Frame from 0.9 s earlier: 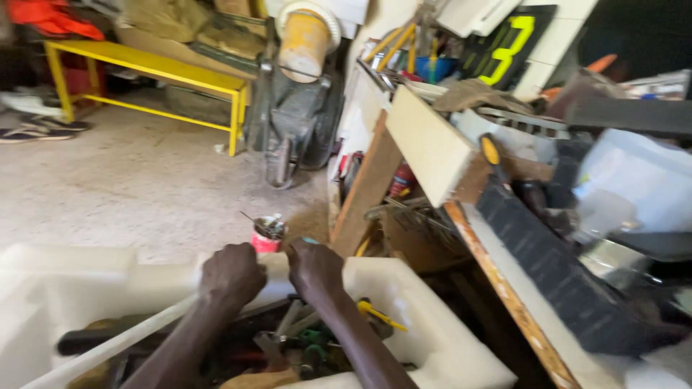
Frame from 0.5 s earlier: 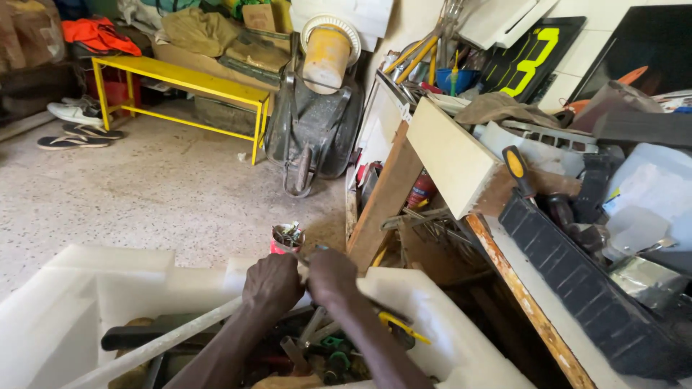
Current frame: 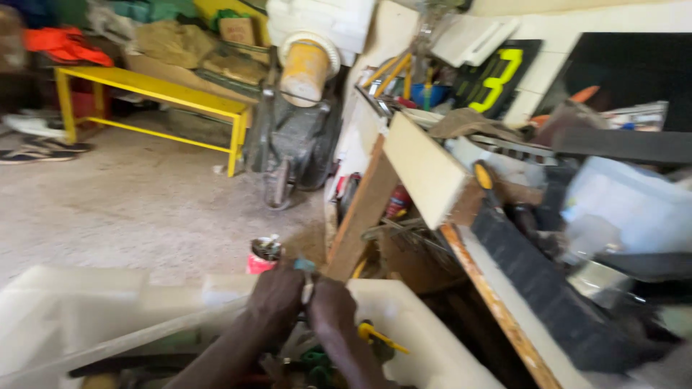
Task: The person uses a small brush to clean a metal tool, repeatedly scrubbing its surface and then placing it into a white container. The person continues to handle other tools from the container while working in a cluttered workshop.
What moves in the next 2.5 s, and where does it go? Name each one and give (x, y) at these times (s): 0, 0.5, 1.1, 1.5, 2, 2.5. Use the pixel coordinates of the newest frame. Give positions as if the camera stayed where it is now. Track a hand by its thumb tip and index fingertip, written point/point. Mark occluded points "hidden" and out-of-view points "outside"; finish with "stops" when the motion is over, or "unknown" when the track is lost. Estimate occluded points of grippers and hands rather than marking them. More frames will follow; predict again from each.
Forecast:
long white plastic strip: (151, 333) (168, 343) (171, 345) (129, 329) (119, 358) outside
thin metal hacksaw blade: (302, 316) (273, 282) (274, 282) (265, 312) (267, 358) (267, 358)
left hand: (309, 289)/(310, 285) (252, 297)/(255, 295) (260, 295)/(262, 293) (205, 270)/(213, 251) (217, 274)/(222, 254) (207, 288)/(207, 262)
right hand: (305, 286)/(307, 290) (279, 303)/(281, 297) (289, 300)/(281, 291) (283, 323)/(279, 333) (264, 268)/(280, 247) (244, 281)/(242, 270)

